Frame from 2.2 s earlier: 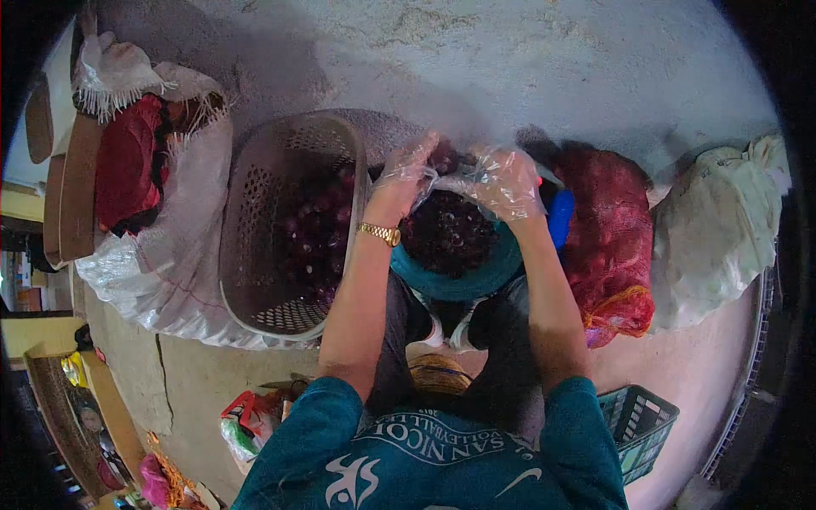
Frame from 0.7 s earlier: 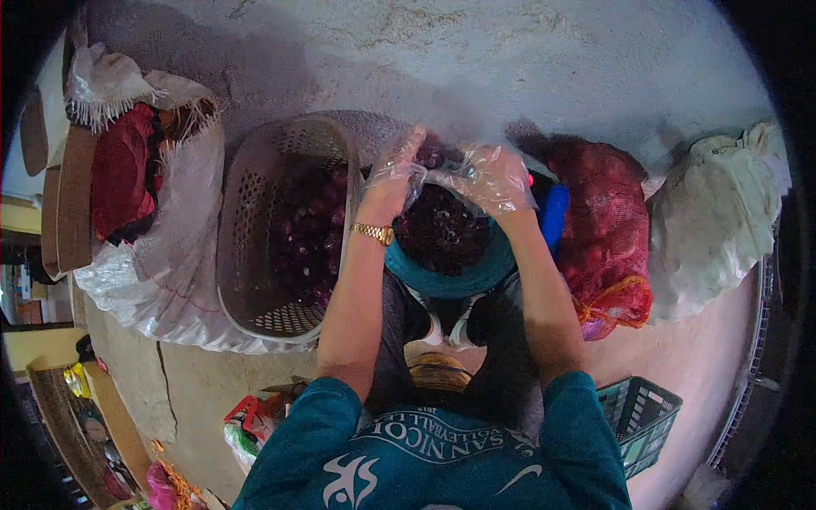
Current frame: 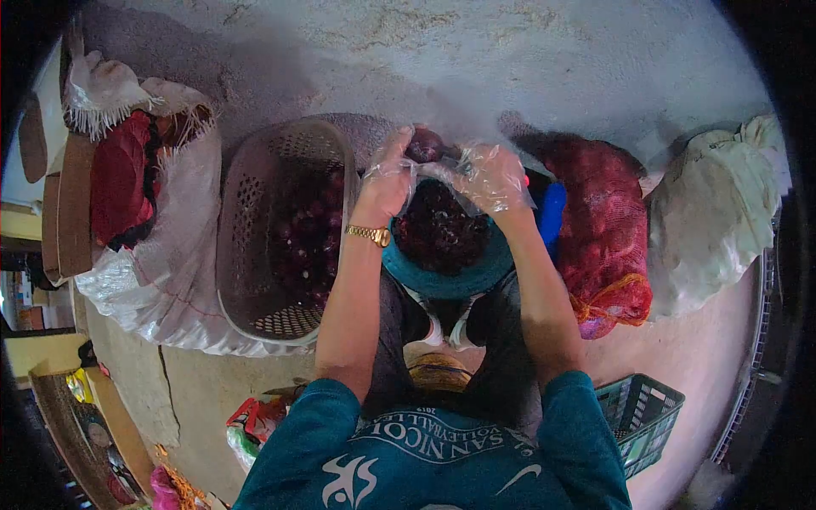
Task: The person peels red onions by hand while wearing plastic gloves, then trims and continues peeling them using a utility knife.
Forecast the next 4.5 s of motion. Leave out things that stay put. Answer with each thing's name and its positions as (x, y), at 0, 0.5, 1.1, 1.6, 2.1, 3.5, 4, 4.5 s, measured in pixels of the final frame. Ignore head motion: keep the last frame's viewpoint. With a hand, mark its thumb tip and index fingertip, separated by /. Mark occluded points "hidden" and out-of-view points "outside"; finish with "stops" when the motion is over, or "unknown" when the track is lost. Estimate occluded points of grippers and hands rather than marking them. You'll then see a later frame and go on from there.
red utility knife: (485, 163) (484, 163) (485, 162) (485, 163) (485, 169) hidden (633, 305) (651, 334)
left hand: (406, 130)/(420, 129) (410, 131)/(419, 128) (404, 131)/(419, 129) (400, 133)/(423, 126) (409, 134)/(428, 128) (304, 147)/(336, 128) (389, 139)/(404, 134) (444, 156)/(441, 143)
right hand: (433, 171)/(458, 149) (431, 168)/(463, 152) (429, 167)/(466, 156) (430, 169)/(469, 163) (443, 164)/(467, 164) (457, 188)/(468, 177) (626, 284)/(626, 286) (640, 327)/(648, 317)

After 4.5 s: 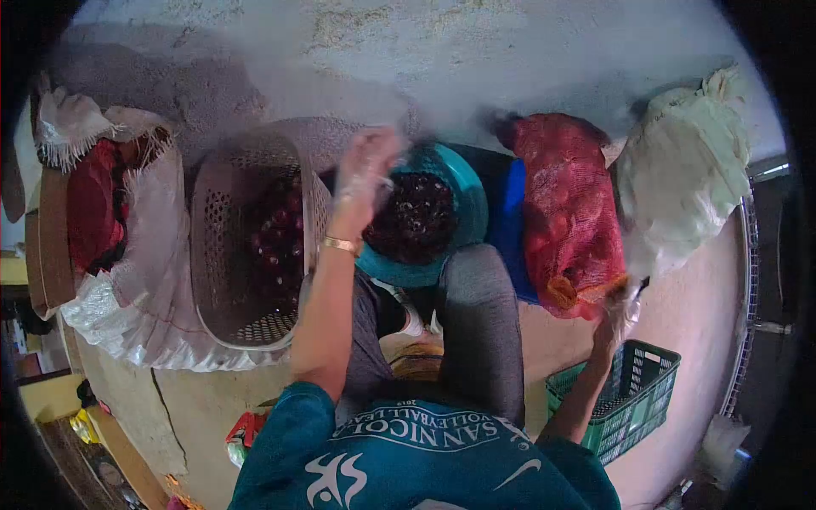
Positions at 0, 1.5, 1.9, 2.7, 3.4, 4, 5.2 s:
red utility knife: (632, 296) (425, 146) (430, 148) (422, 131) (441, 158) (447, 163) (429, 172)
red onion: hidden hidden (617, 348) (432, 161) (382, 159) (371, 153) (384, 151)
left hand: (389, 143)/(387, 132) (434, 179)/(438, 168) (435, 173)/(438, 167) (414, 162)/(406, 141) (410, 173)/(384, 139) (392, 175)/(367, 131) (403, 174)/(374, 129)
right hand: (619, 290)/(627, 279) (578, 291)/(586, 283) (624, 343)/(617, 338) (431, 118)/(417, 129) (450, 133)/(431, 148) (451, 142)/(434, 152) (438, 201)/(440, 166)

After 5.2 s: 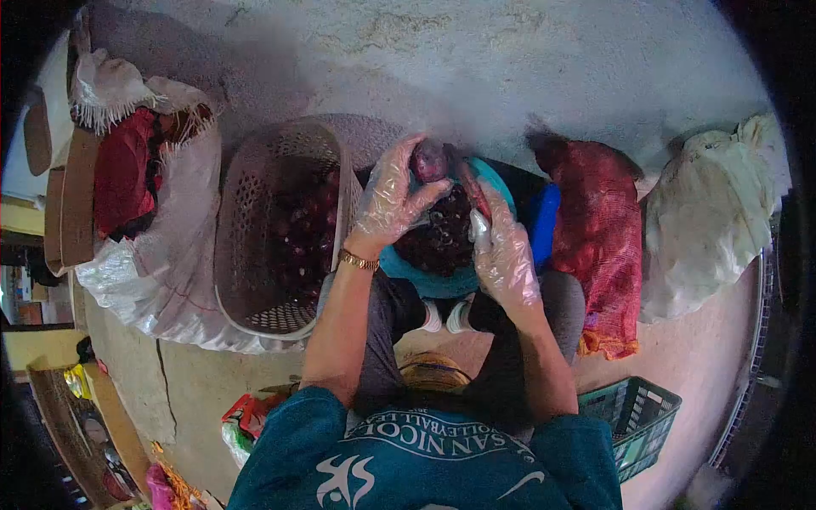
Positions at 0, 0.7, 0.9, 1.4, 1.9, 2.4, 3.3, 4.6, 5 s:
red utility knife: (473, 189) (467, 187) (463, 186) (459, 182) (458, 181) (463, 179) (463, 189) (473, 178) (469, 182)
red onion: (431, 161) (430, 160) (427, 159) (426, 155) (425, 153) (431, 155) (427, 159) (415, 150) (429, 164)
left hand: (447, 187)/(423, 138) (447, 184)/(423, 136) (444, 184)/(420, 135) (439, 175)/(416, 133) (441, 172)/(421, 133) (449, 173)/(426, 131) (448, 179)/(424, 141) (414, 154)/(409, 134) (407, 142)/(429, 145)
right hand: (478, 218)/(484, 184) (474, 216)/(479, 181) (471, 218)/(476, 180) (465, 219)/(475, 179) (464, 220)/(466, 183) (464, 222)/(473, 184) (468, 216)/(477, 182) (471, 203)/(480, 178) (477, 201)/(479, 177)

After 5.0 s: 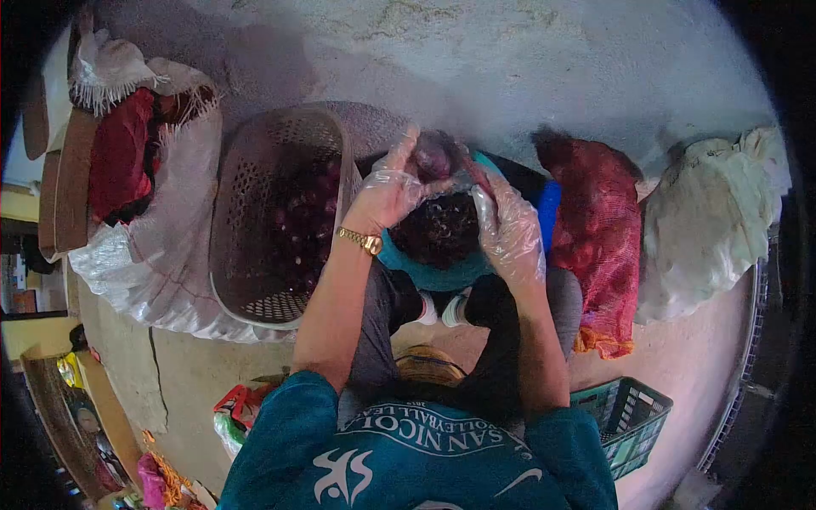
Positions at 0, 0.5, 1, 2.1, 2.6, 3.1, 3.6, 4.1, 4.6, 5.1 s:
red utility knife: (476, 175) (492, 166) (482, 174) (477, 178) (477, 180) (481, 178) (480, 175) (479, 173) (479, 172) (495, 173)
left hand: (414, 131)/(435, 136) (430, 144)/(438, 139) (415, 136)/(430, 146) (421, 137)/(434, 149) (424, 141)/(436, 160) (427, 136)/(441, 156) (450, 170)/(446, 146) (445, 155)/(431, 132) (452, 159)/(429, 138) (449, 158)/(430, 140)
right hand: (483, 193)/(486, 170) (499, 187)/(500, 167) (488, 195)/(492, 171) (483, 195)/(487, 170) (485, 201)/(487, 174) (489, 199)/(491, 173) (493, 202)/(493, 176) (487, 195)/(491, 175) (485, 192)/(489, 169) (496, 193)/(505, 169)

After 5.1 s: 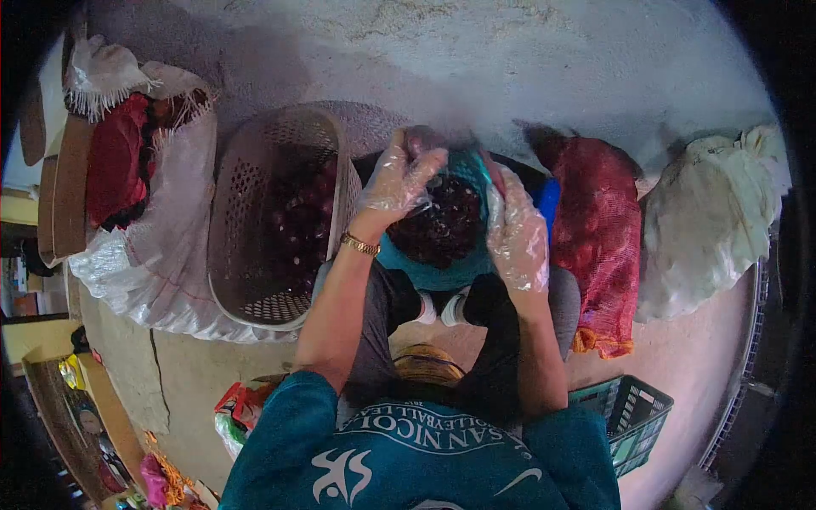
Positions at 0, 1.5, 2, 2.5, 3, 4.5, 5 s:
left hand: (445, 157)/(425, 140) (403, 128)/(424, 127) (407, 131)/(429, 132) (406, 132)/(428, 133) (413, 132)/(434, 135) (395, 138)/(412, 141) (392, 139)/(413, 138)
right hand: (492, 193)/(501, 169) (439, 163)/(490, 137) (440, 163)/(475, 152) (437, 163)/(480, 143) (444, 167)/(482, 151) (425, 188)/(462, 152) (419, 180)/(460, 153)

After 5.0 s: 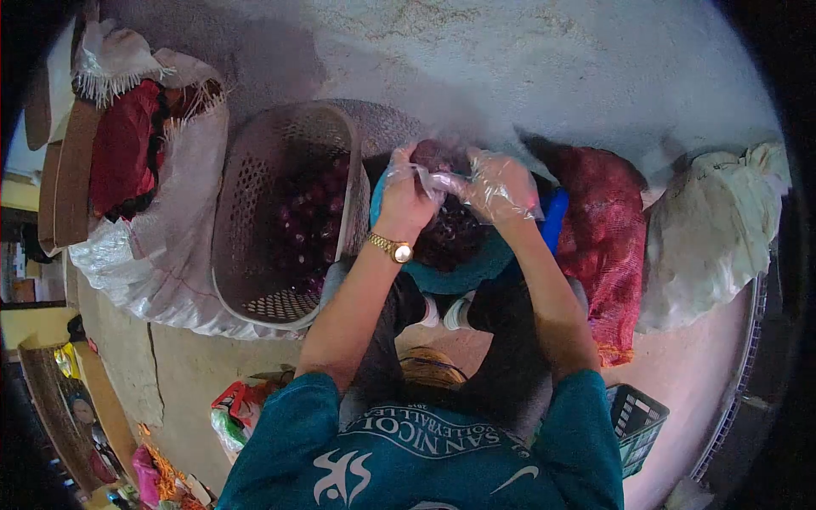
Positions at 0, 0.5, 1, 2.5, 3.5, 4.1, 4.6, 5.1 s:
red onion: (432, 161) (430, 163) (433, 164) (438, 161) (419, 153) (425, 156) (435, 149) (422, 146)
left hand: (407, 142)/(429, 142) (409, 142)/(424, 144) (414, 143)/(438, 145) (409, 136)/(442, 139) (389, 138)/(416, 136) (397, 145)/(429, 139) (399, 134)/(429, 130) (401, 137)/(416, 130)
right hand: (434, 185)/(475, 160) (437, 189)/(473, 167) (439, 191)/(476, 163) (437, 189)/(470, 155) (428, 177)/(464, 169) (429, 181)/(465, 165) (442, 173)/(475, 163) (429, 170)/(453, 173)

